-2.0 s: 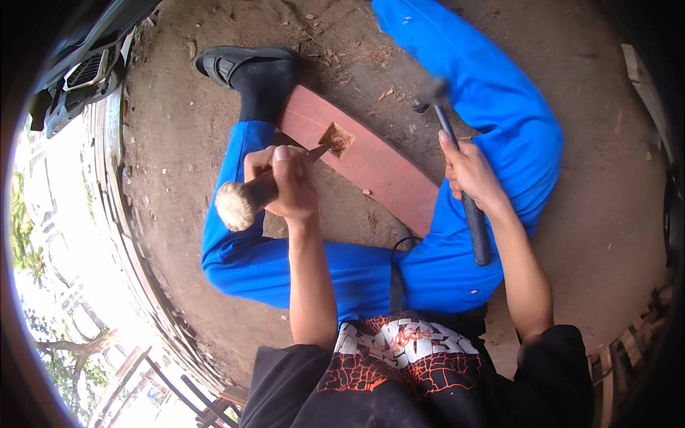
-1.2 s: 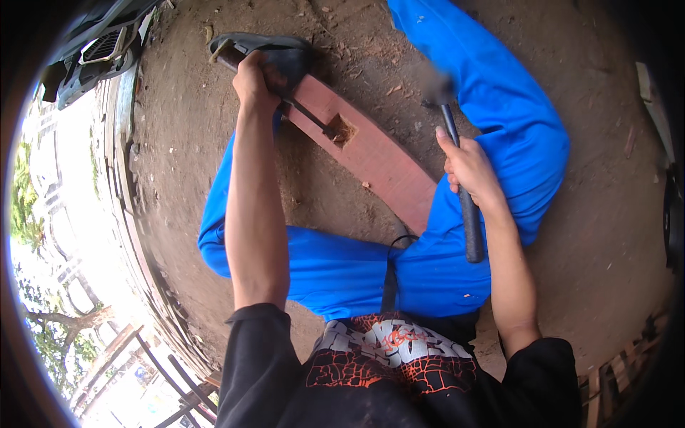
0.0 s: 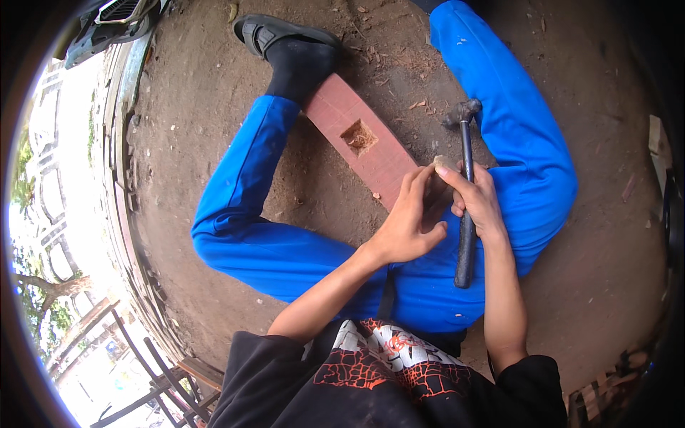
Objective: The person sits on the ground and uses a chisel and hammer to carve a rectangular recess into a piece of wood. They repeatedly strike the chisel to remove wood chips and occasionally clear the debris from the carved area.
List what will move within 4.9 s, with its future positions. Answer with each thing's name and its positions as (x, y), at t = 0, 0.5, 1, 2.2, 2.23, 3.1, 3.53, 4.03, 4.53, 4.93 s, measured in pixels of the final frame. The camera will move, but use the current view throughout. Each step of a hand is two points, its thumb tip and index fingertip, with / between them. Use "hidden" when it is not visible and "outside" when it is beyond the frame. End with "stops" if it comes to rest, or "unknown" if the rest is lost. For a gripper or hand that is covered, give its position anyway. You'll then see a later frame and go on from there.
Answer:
wooden-handled chisel: (430, 193) (419, 207) stops
left hand: (441, 222)/(434, 167) (355, 145)/(352, 132) (352, 145)/(346, 138) (351, 139)/(348, 130) (348, 141)/(347, 133) (350, 142)/(346, 138) (351, 138)/(346, 135) (353, 143)/(347, 143) (351, 147)/(350, 142) (349, 149)/(349, 144)
right hand: (442, 168)/(453, 171) (430, 174)/(441, 171) (428, 173)/(441, 172) (430, 175)/(438, 168) (431, 175)/(438, 168) (431, 176)/(439, 170) (430, 175)/(441, 170) (428, 177)/(446, 177) (427, 176)/(445, 176) (427, 178)/(440, 171)

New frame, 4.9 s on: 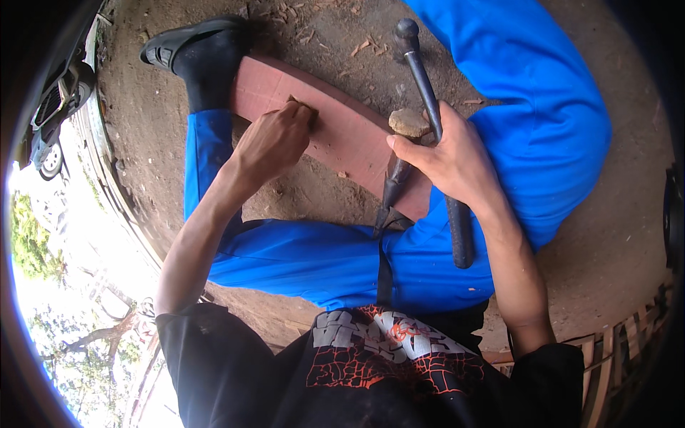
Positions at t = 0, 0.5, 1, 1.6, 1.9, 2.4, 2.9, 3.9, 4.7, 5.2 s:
left hand: (302, 127)/(301, 121) (302, 128)/(296, 122) (299, 121)/(297, 113) (304, 122)/(292, 129) (293, 124)/(289, 113) (295, 120)/(302, 110) (294, 121)/(302, 115) (281, 125)/(306, 117) (293, 118)/(294, 111) (297, 121)/(285, 123)

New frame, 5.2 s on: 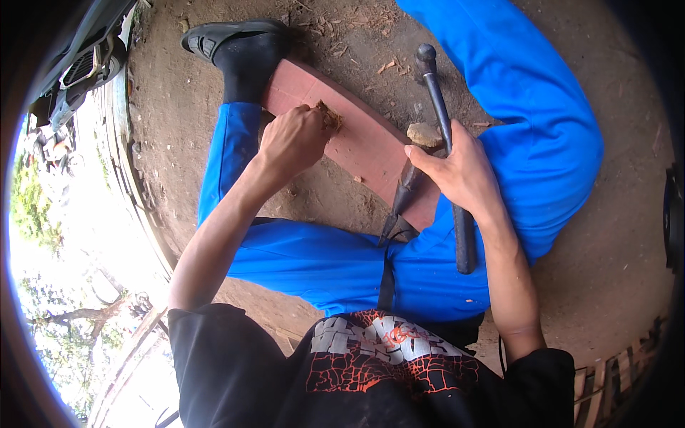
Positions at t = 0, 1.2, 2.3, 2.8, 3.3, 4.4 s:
left hand: (320, 127)/(308, 128) (316, 128)/(325, 127) (333, 131)/(326, 134) (288, 129)/(289, 111) (339, 140)/(330, 122) (338, 121)/(319, 99)

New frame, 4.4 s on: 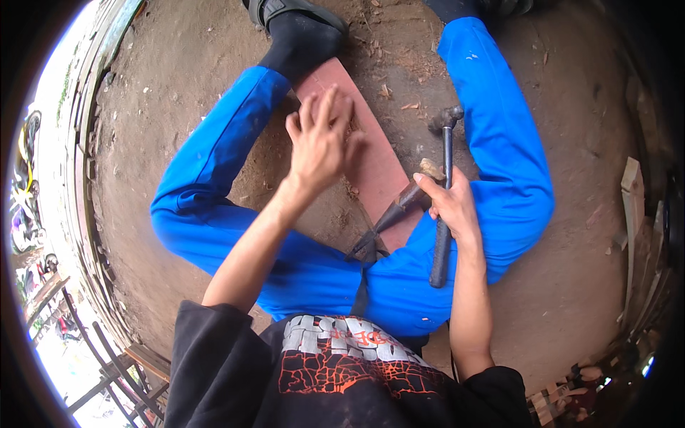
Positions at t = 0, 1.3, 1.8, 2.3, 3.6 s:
wooden-handled chisel: (399, 208) (425, 207) (269, 80) (295, 90) (355, 117)
ball-peen hammer: (446, 193) (476, 204) (446, 225) (439, 219) (465, 234)
left hand: (355, 133)/(346, 107) (420, 229)/(426, 196) (307, 62)/(306, 74) (339, 89)/(317, 88) (358, 133)/(361, 100)
right hand: (417, 177)/(427, 173) (447, 199)/(461, 183) (423, 223)/(436, 212) (416, 211)/(426, 203) (473, 232)/(447, 235)

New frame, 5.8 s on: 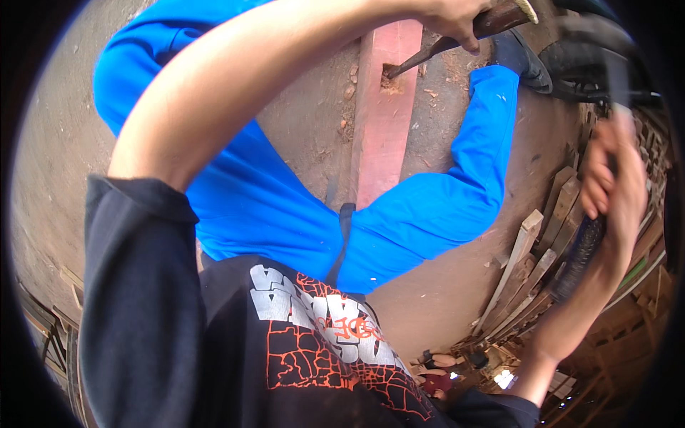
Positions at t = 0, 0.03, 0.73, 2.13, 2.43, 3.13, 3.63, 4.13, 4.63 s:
wooden-handled chisel: (455, 40) (439, 31) (492, 52) (474, 18) (448, 2) (418, 9) (406, 35) (443, 167) (353, 41)
ball-peen hammer: (612, 155) (585, 140) (565, 221) (653, 200) (646, 166) (409, 245) (401, 237) (422, 243) (395, 221)
left hand: (462, 38)/(458, 18) (455, 34)/(448, 14) (471, 67)/(476, 48) (473, 32)/(457, 8) (463, 21)/(443, 3) (449, 45)/(440, 27) (432, 66)/(426, 45) (458, 172)/(461, 160) (400, 73)/(432, 60)
right hand: (617, 127)/(600, 151) (586, 109)/(575, 140) (573, 224)/(542, 239) unknown

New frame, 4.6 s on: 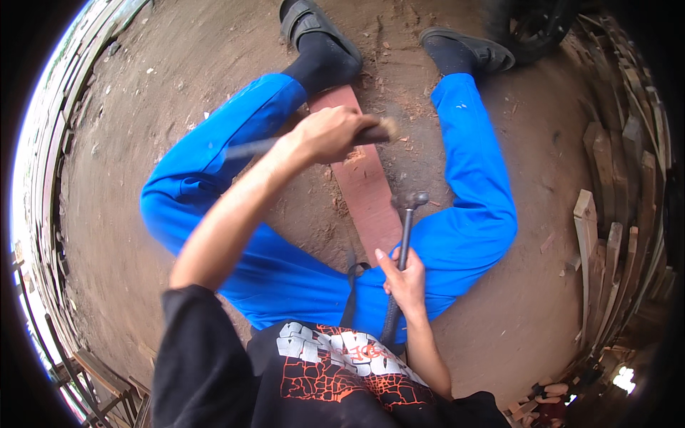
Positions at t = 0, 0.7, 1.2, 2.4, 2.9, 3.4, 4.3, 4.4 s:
wooden-handled chisel: (310, 139) (301, 109) (343, 170) (435, 251) (433, 246) (439, 208) (452, 224) (450, 224)
ball-peen hammer: (402, 262) (410, 266) (413, 263) (479, 283) (468, 287) (568, 377) (564, 330) (560, 328)
reddish wooden plank with a recess: (362, 180) (372, 181) (389, 186) (384, 193) stops
left hand: (354, 145)/(373, 122) (317, 148)/(333, 114) (365, 184)/(339, 173) (463, 265)/(455, 256) (457, 254)/(441, 249) (460, 217)/(451, 206) (469, 232)/(463, 224) (469, 232)/(464, 225)
right hand: (381, 251)/(394, 260) (393, 256)/(403, 262) (397, 254)/(404, 263) (483, 284)/(467, 273) (486, 295)/(456, 285) (592, 395)/(563, 379) (584, 323)/(549, 334) (579, 323)/(545, 335)

